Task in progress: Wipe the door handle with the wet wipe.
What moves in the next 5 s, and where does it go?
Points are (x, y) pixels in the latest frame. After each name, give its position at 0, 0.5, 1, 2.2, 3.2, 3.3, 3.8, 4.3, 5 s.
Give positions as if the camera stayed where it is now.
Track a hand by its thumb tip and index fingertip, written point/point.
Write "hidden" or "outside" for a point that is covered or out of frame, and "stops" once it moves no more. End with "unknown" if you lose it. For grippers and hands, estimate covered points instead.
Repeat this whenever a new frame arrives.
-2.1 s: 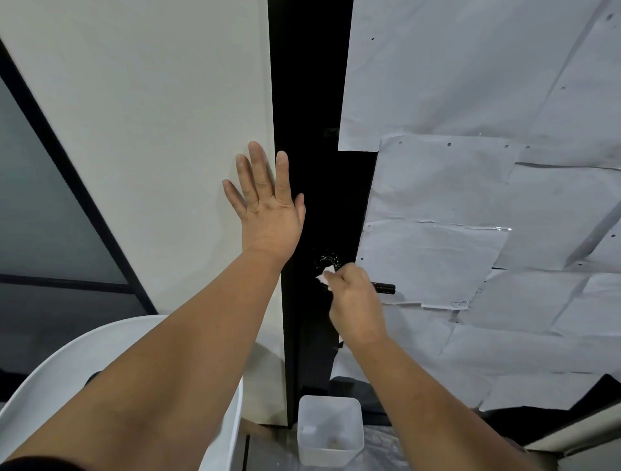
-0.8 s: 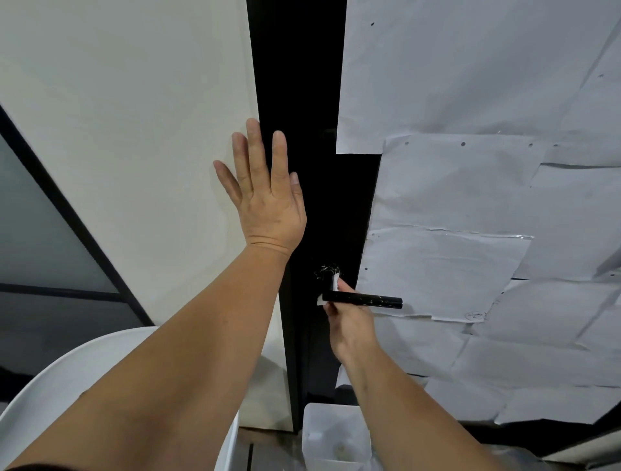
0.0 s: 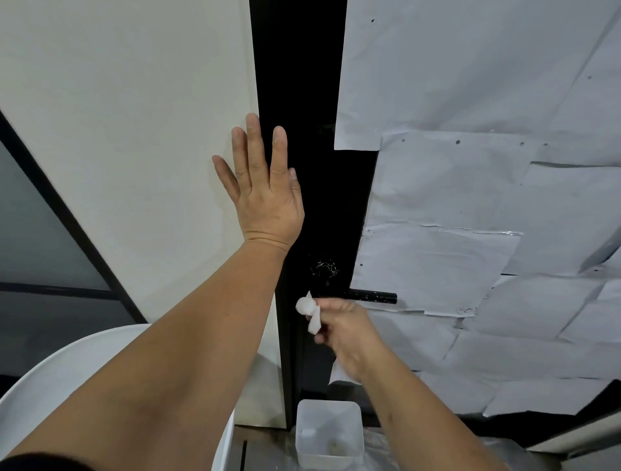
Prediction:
crumpled white wet wipe: (309, 311) (311, 266) (309, 269) (316, 274) (323, 258) (333, 261) (339, 269) (340, 285) (335, 277)
right hand: (316, 316)/(303, 304) (320, 288)/(319, 290) (324, 303)/(315, 296) (335, 275)/(319, 260) (338, 267)/(331, 262) (343, 270)/(339, 270) (359, 277)/(348, 269) (342, 313)/(333, 303) (324, 282)/(333, 273)

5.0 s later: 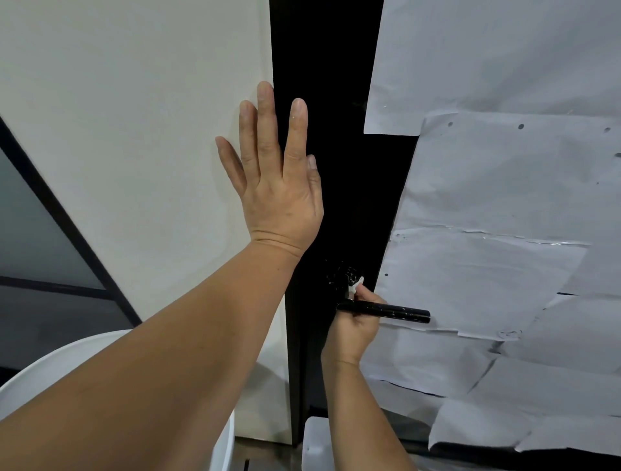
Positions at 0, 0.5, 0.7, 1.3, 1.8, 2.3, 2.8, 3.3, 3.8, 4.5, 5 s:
crumpled white wet wipe: (354, 287) (332, 295) (353, 282) (335, 295) (319, 321) (340, 269) (357, 279) (342, 266) (326, 271) (335, 277) (329, 306)
right hand: (342, 293)/(353, 283) (330, 300)/(343, 291) (338, 302)/(351, 281) (343, 306)/(347, 286) (334, 330)/(326, 320) (356, 280)/(350, 274) (377, 292)/(367, 287) (364, 283)/(344, 268) (340, 282)/(328, 278) (355, 283)/(338, 276) (352, 308)/(335, 299)

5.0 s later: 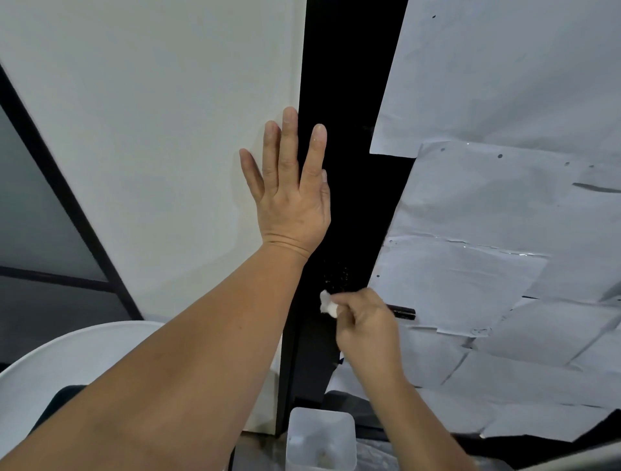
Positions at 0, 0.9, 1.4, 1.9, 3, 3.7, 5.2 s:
crumpled white wet wipe: (328, 304) (322, 284) (353, 283) (329, 323) (319, 272) (348, 258) (340, 266)
right hand: (348, 307)/(334, 298) (330, 279)/(328, 281) (356, 288)/(356, 283) (330, 336)/(326, 319) (312, 312)/(328, 282) (317, 292)/(334, 269) (353, 277)/(340, 263)

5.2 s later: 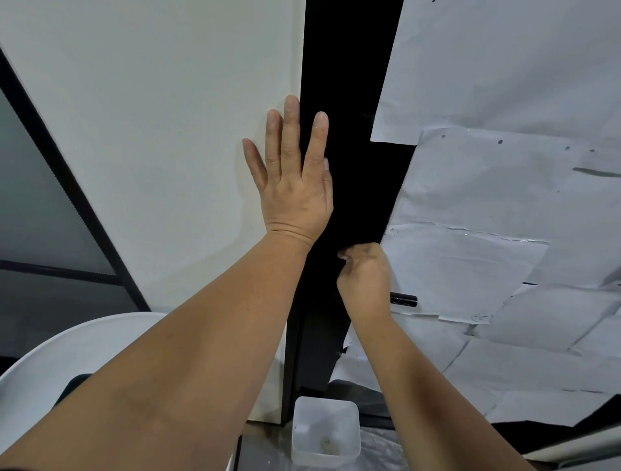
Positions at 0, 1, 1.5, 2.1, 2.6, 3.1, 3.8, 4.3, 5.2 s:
crumpled white wet wipe: (343, 254) (353, 267) (365, 268) (348, 323) (360, 270) (350, 285) (339, 283) (326, 312) (330, 274)
right hand: (356, 265)/(343, 251) (367, 264)/(362, 261) (377, 261)/(372, 252) (353, 327)/(348, 322) (346, 314)/(360, 272) (334, 329)/(342, 294) (344, 307)/(344, 282) (336, 315)/(327, 321) (328, 290)/(332, 273)

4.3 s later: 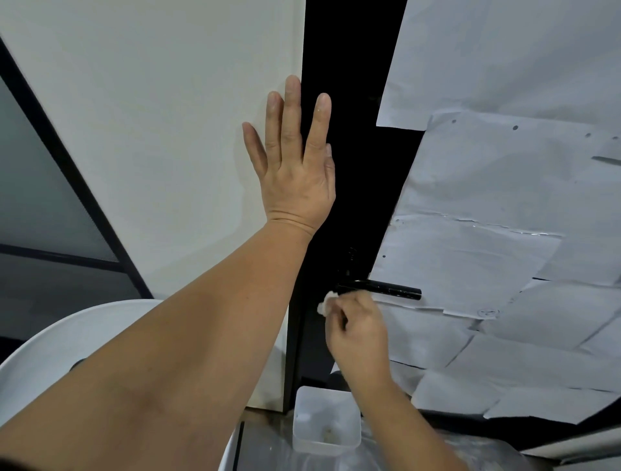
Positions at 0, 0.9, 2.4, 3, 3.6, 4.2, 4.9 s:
crumpled white wet wipe: (327, 304) (332, 265) (348, 278) (395, 289) (421, 306) (400, 299) (340, 305)
right hand: (337, 307)/(328, 313) (330, 281)/(334, 264) (364, 294)/(351, 272) (414, 309)/(400, 283) (416, 311)/(416, 297) (395, 306)/(398, 298) (341, 317)/(335, 293)

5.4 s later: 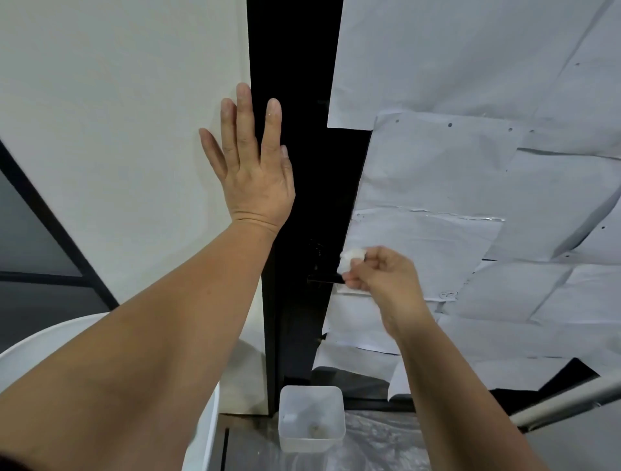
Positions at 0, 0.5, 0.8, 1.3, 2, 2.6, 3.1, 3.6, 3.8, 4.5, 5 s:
crumpled white wet wipe: (350, 260) (319, 264) (320, 261) (331, 252) (296, 247) (312, 243) (274, 314) (314, 234) (303, 240) (288, 288) (294, 272)
right hand: (354, 263)/(353, 257) (331, 261)/(331, 263) (327, 259)/(327, 262) (340, 252)/(334, 250) (304, 245)/(299, 246) (325, 250)/(315, 246) (293, 317)/(277, 315) (327, 256)/(313, 238) (316, 262)/(304, 259) (299, 306)/(288, 294) (290, 292)/(295, 272)

